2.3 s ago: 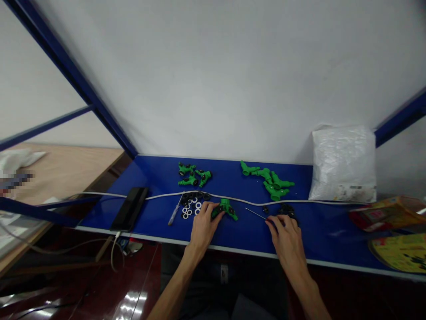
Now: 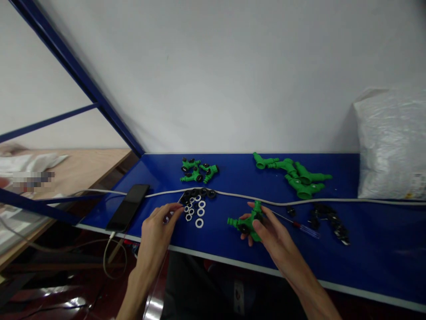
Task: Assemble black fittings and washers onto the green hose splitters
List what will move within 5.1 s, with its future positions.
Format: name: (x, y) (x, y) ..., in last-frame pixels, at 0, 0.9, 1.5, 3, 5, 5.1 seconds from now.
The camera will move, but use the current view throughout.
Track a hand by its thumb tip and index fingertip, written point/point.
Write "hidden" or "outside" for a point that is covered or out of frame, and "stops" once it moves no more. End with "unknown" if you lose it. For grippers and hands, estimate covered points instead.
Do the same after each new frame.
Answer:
green Y-shaped hose splitter: (249, 223) (239, 206) (239, 207) (240, 204) (242, 197) (242, 197)
left hand: (184, 209)/(183, 208) (243, 184)/(243, 190) (241, 184)/(242, 191) (244, 183)/(239, 194) (247, 183)/(250, 184) (248, 183)/(251, 183)
right hand: (254, 218)/(250, 205) (241, 186)/(232, 197) (242, 187)/(231, 198) (244, 187)/(232, 198) (244, 191)/(234, 195) (243, 191)/(233, 195)

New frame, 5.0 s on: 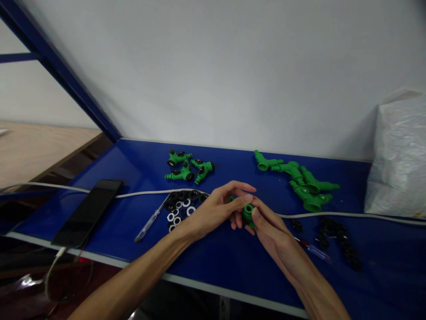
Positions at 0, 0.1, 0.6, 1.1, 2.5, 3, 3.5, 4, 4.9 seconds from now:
green Y-shaped hose splitter: (247, 213) (248, 214) (259, 205) (247, 212) (243, 235) (246, 234) (246, 239) (249, 229) (256, 225)
left hand: (257, 197)/(256, 194) (258, 197)/(257, 194) (248, 192)/(250, 181) (246, 196)/(248, 182) (185, 240)/(189, 235) (180, 233)/(179, 230) (250, 206)/(243, 206) (253, 199)/(247, 206) (258, 200)/(261, 204)
right hand: (251, 205)/(236, 207) (250, 206)/(235, 209) (288, 193)/(275, 198) (269, 199)/(242, 203) (243, 218)/(235, 221) (245, 214)/(236, 215) (247, 215)/(232, 213) (252, 203)/(236, 213) (255, 204)/(243, 195)

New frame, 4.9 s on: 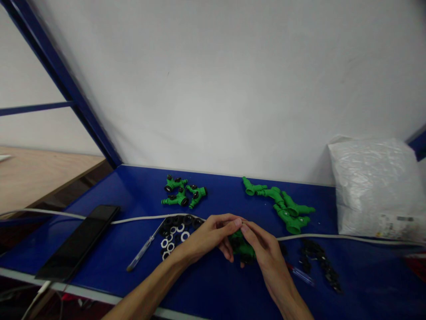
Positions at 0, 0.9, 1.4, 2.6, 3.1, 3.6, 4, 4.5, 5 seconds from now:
green Y-shaped hose splitter: (244, 246) (243, 246) (240, 240) (238, 234) stops
left hand: (243, 221)/(248, 226) (241, 220)/(237, 228) (240, 220)/(244, 224) (241, 221)/(244, 220) (243, 224)/(250, 220) (242, 224)/(248, 226) stops
right hand: (241, 225)/(232, 219) (242, 225)/(231, 220) (240, 226)/(233, 220) (241, 226)/(234, 218) (245, 226)/(235, 223) (244, 228)/(235, 227) (244, 228)/(235, 224) (242, 229)/(234, 225) (243, 229)/(234, 228)

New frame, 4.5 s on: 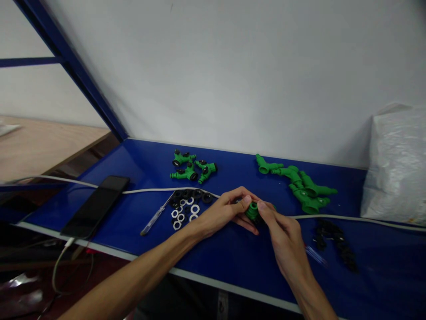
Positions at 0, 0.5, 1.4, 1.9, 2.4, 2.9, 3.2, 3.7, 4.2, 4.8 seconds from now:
green Y-shaped hose splitter: (252, 211) (251, 209) (244, 203) (241, 208) (245, 213) (245, 208) (240, 213) (236, 199) (247, 184) (252, 183)
white ring washer: (193, 218) (193, 218) (193, 218) (193, 218) (193, 218) (193, 218) (198, 223) (216, 180) (243, 174) (248, 177)
left hand: (257, 197)/(258, 205) (259, 196)/(259, 203) (250, 189)/(252, 190) (249, 188)/(251, 193) (253, 193)/(254, 191) (199, 209)/(204, 208) (193, 240)/(192, 229) (218, 184)/(217, 182) (245, 172)/(250, 174) (246, 177)/(250, 170)
right hand: (257, 205)/(246, 201) (257, 205)/(246, 204) (251, 208)/(252, 190) (247, 210)/(248, 194) (246, 212)/(246, 200) (260, 208)/(255, 202) (253, 213)/(248, 204) (250, 199)/(254, 200) (256, 188)/(261, 188) (257, 191)/(263, 187)

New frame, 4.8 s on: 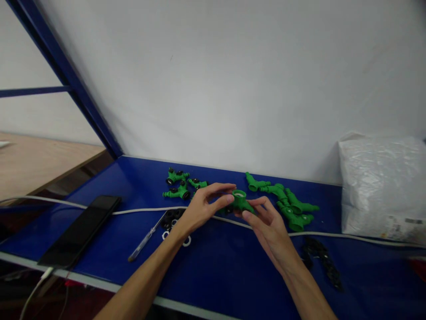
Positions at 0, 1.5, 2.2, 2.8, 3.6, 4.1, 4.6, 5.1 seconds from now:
green Y-shaped hose splitter: (240, 203) (227, 199) (227, 199) (227, 202) (230, 204) (231, 206) (232, 208) (233, 204)
white ring washer: (239, 195) (234, 192) (235, 197) (238, 202) (239, 204) (239, 205) (237, 206) (237, 201)
left hand: (234, 197)/(238, 190) (236, 201)/(234, 193) (239, 208)/(235, 194) (238, 214)/(240, 199) (238, 213)/(241, 201) (237, 214)/(242, 202) (240, 216)/(246, 201) (237, 210)/(243, 199)
right hand: (244, 211)/(250, 207) (241, 196)/(235, 195) (239, 196)/(241, 187) (235, 201)/(232, 199) (235, 204)/(234, 202) (236, 204)/(236, 204) (234, 205)/(236, 205) (234, 201)/(236, 199)

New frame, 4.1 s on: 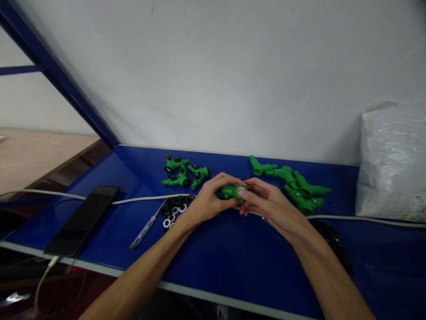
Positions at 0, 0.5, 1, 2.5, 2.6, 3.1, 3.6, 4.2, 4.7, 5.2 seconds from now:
green Y-shaped hose splitter: (232, 192) (234, 193) (235, 189) (226, 180) (226, 180) (227, 179) (228, 181) stops
white ring washer: (241, 191) (239, 192) (239, 188) (234, 184) (234, 183) hidden hidden hidden hidden hidden
left hand: (240, 200)/(245, 187) (243, 202)/(250, 186) (239, 196)/(247, 184) (230, 169)/(232, 176) (230, 169)/(232, 175) (230, 169)/(231, 174) (232, 170)/(231, 176) (231, 171)/(231, 176) (232, 172)/(232, 174) (234, 172)/(234, 182)
right hand: (238, 190)/(238, 190) (236, 191)/(239, 191) (236, 186)/(239, 185) (240, 185)/(242, 176) (240, 186)/(238, 184) (236, 190)/(229, 189) (232, 191)/(231, 190) (233, 191)/(230, 192) (232, 193)/(234, 193) (235, 195)/(236, 195)

